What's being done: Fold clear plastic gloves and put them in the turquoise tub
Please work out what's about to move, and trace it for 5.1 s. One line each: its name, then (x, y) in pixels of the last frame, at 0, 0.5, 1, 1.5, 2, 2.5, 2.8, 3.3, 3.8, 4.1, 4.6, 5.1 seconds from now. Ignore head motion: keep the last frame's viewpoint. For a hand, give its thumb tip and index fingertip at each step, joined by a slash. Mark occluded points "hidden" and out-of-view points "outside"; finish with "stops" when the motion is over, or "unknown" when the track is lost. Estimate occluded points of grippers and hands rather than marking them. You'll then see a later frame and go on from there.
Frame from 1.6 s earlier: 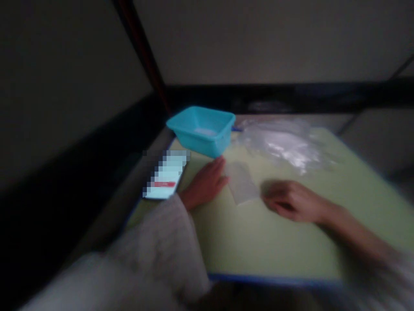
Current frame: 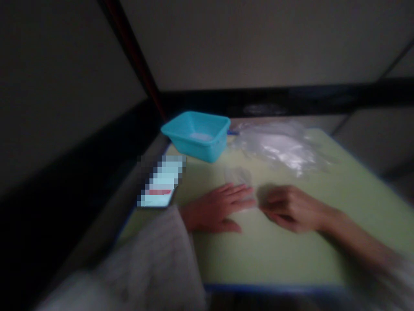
left hand: (244, 235)/(258, 204) (244, 241)/(259, 208) (245, 241)/(254, 214) (246, 242)/(262, 209) stops
right hand: (268, 216)/(267, 220) (268, 215)/(270, 221) (240, 214)/(225, 192) (235, 199)/(222, 180) (233, 189)/(222, 173) (232, 180)/(223, 168) (232, 179)/(223, 168) unknown

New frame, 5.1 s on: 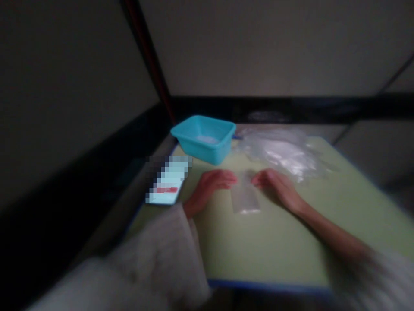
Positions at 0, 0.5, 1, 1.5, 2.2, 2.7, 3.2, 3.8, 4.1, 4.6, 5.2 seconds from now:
left hand: (225, 171)/(232, 175) (230, 174)/(233, 179) (232, 176)/(233, 181) (228, 174)/(229, 181) (226, 174)/(227, 183) (227, 175)/(228, 182) (234, 179)/(232, 180) (244, 213)/(254, 194) (247, 234)/(261, 208) (238, 193)/(246, 186) (230, 182)/(234, 185)
right hand: (266, 171)/(256, 180) (254, 177)/(247, 187) (251, 177)/(246, 187) (253, 176)/(249, 187) (258, 177)/(256, 186) (262, 176)/(257, 183) (262, 178)/(257, 184) (261, 177)/(257, 184) (260, 177)/(256, 184) (261, 197)/(257, 199) (259, 208)/(262, 214)

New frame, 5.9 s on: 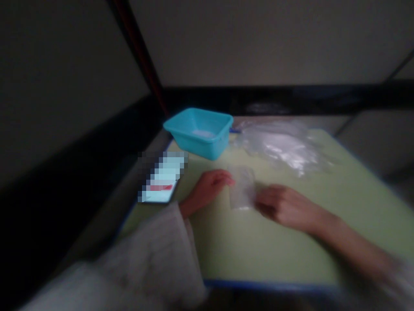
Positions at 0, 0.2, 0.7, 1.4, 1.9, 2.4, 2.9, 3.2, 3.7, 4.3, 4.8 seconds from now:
left hand: (229, 179)/(234, 184) (229, 179)/(234, 184) (229, 179)/(234, 185) (230, 181)/(234, 185) (229, 196)/(235, 189) (234, 188)/(230, 195) (232, 184)/(230, 180) (231, 184)/(226, 178) (229, 182)/(225, 175) (243, 202)/(244, 180) (243, 205)/(243, 181)
right hand: (259, 208)/(263, 213) (258, 206)/(263, 212) (260, 207)/(262, 212) (259, 203)/(251, 201) (262, 188)/(264, 192) (255, 188)/(259, 182) (255, 179)/(258, 168) (248, 193)/(246, 181) (239, 208)/(239, 182) (239, 210)/(241, 179) (239, 212)/(241, 180)

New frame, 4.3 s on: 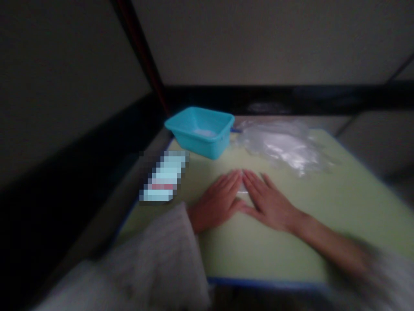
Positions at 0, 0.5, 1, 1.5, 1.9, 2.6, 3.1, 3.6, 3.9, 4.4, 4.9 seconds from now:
left hand: (243, 202)/(244, 179) (244, 204)/(244, 180) (244, 203)/(244, 179) (236, 191)/(241, 182) (237, 193)/(240, 186) (237, 183)/(237, 188) (239, 186)/(236, 170) (242, 193)/(244, 181) (242, 192)/(244, 177) (245, 193)/(238, 165) (240, 191)/(236, 164)
right hand: (240, 209)/(242, 178) (240, 211)/(242, 179) (242, 209)/(241, 179) (254, 193)/(248, 191) (252, 189)/(247, 188) (254, 180)/(253, 169) (252, 183)/(246, 179) (251, 186)/(245, 181) (251, 186)/(245, 179) (251, 185)/(246, 172) (252, 183)/(249, 167)

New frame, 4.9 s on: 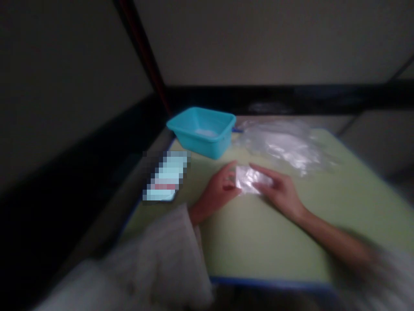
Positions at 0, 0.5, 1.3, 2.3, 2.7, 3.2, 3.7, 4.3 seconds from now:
folded clear plastic glove: (251, 180) (251, 181) (249, 182) (276, 188) (308, 164) (285, 173) (276, 179) (269, 177)
turquoise plastic tub: (202, 132) (202, 132) (202, 132) (226, 138) (261, 163) (280, 176) stops
left hand: (242, 191)/(237, 164) (236, 186)/(231, 163) (203, 144)/(200, 145) (206, 156)/(207, 155) (225, 176)/(228, 169) (237, 187)/(238, 183) (237, 189)/(237, 185) (237, 191)/(235, 186)
right hand: (254, 183)/(250, 166) (252, 183)/(249, 167) (251, 182)/(246, 168) (275, 181)/(269, 168) (310, 154)/(304, 139) (282, 152)/(281, 148) (276, 158)/(270, 164) (269, 154)/(266, 159)

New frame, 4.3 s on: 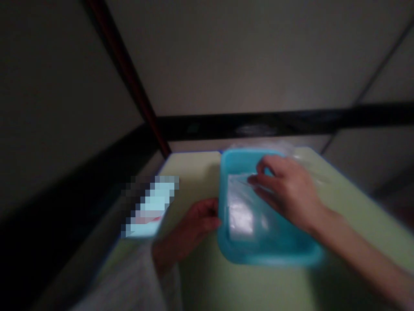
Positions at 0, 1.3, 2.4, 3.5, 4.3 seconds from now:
folded clear plastic glove: (256, 206) (258, 216) (261, 219) (248, 217) (247, 215)
right hand: (254, 182)/(252, 186) (272, 238)/(273, 249) (274, 221)/(259, 220) (256, 240)/(250, 244) (259, 219)/(247, 225)

